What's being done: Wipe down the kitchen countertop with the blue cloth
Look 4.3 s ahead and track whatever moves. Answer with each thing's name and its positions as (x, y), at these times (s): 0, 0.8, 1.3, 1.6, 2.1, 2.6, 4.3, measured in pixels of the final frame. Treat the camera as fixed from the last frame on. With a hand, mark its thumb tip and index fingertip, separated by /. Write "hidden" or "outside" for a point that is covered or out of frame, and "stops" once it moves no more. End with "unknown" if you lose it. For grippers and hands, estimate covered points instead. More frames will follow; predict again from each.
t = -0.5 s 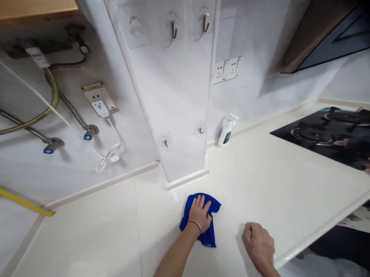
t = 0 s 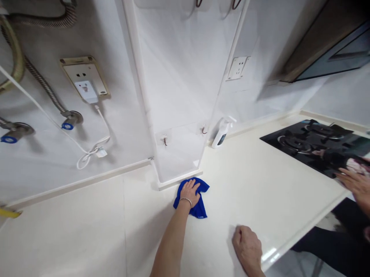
blue cloth: (192, 197) (142, 229) (182, 246) (226, 251) (217, 247) (181, 257) outside
left hand: (199, 194)/(200, 184) (146, 218)/(143, 207) (185, 237)/(182, 219) (237, 250)/(229, 222) outside outside unknown
right hand: (240, 232)/(238, 237) (240, 233)/(237, 236) (240, 237)/(237, 237) (242, 239)/(235, 226) (206, 250)/(200, 229) (172, 265)/(163, 245) outside

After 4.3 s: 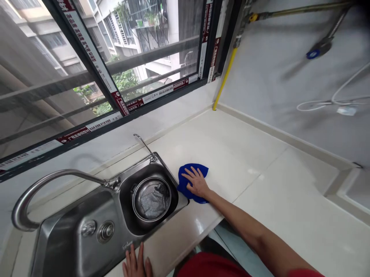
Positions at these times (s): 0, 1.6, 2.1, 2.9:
blue cloth: (193, 182) (168, 159) (167, 159) (186, 188)
left hand: (145, 260)/(140, 244) (148, 269)/(145, 252) (145, 269)/(142, 252) (147, 263)/(142, 249)
right hand: (189, 183)/(182, 174) (162, 163)/(158, 156) (162, 162)/(158, 159) (183, 192)/(177, 190)

